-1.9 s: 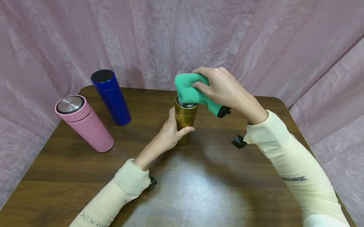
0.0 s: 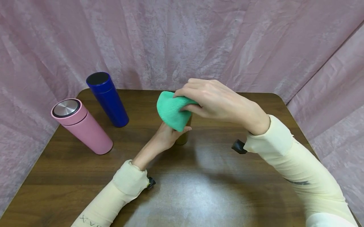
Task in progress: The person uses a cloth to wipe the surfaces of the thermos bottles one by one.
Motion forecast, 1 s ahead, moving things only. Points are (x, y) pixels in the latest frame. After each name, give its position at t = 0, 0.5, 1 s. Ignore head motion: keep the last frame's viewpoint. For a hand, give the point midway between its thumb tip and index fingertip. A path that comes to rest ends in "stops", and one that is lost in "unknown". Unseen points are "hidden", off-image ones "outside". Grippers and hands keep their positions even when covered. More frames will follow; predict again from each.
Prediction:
green cloth with black trim: (181, 109) (193, 102) (195, 98)
left hand: (188, 121) (181, 115) (181, 115)
right hand: (179, 105) (190, 97) (189, 90)

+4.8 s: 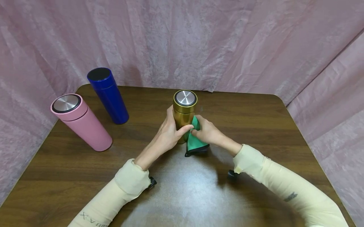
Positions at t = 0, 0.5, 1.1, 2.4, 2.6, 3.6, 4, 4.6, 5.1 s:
gold thermos bottle: (184, 117) (184, 118) (184, 119) (184, 117) (184, 116) (183, 116) (183, 116) (182, 112) (181, 110)
green cloth with black trim: (196, 137) (200, 130) (205, 117) (201, 110) (199, 117) (194, 137) (200, 131) (202, 116) (196, 112)
left hand: (183, 114) (183, 114) (180, 109) (182, 103) (184, 103) (185, 106) (185, 103) (183, 96) (179, 92)
right hand: (191, 123) (196, 121) (202, 108) (203, 102) (199, 109) (193, 128) (199, 123) (203, 114) (197, 114)

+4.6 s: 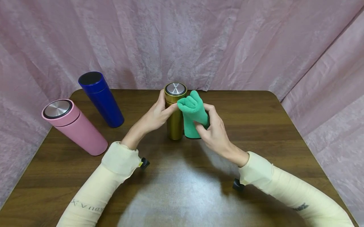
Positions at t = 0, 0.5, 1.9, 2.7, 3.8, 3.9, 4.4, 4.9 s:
gold thermos bottle: (175, 112) (174, 110) (175, 105) (172, 104) (162, 102) (162, 102) (160, 102) (162, 106)
green cloth with black trim: (194, 115) (188, 112) (178, 139) (176, 140) (188, 140) (192, 138) (204, 133) (202, 129)
left hand: (175, 96) (171, 92) (175, 92) (169, 88) (156, 87) (154, 86) (148, 87) (146, 89)
right hand: (195, 113) (189, 114) (174, 137) (174, 140) (187, 137) (189, 135) (201, 125) (200, 121)

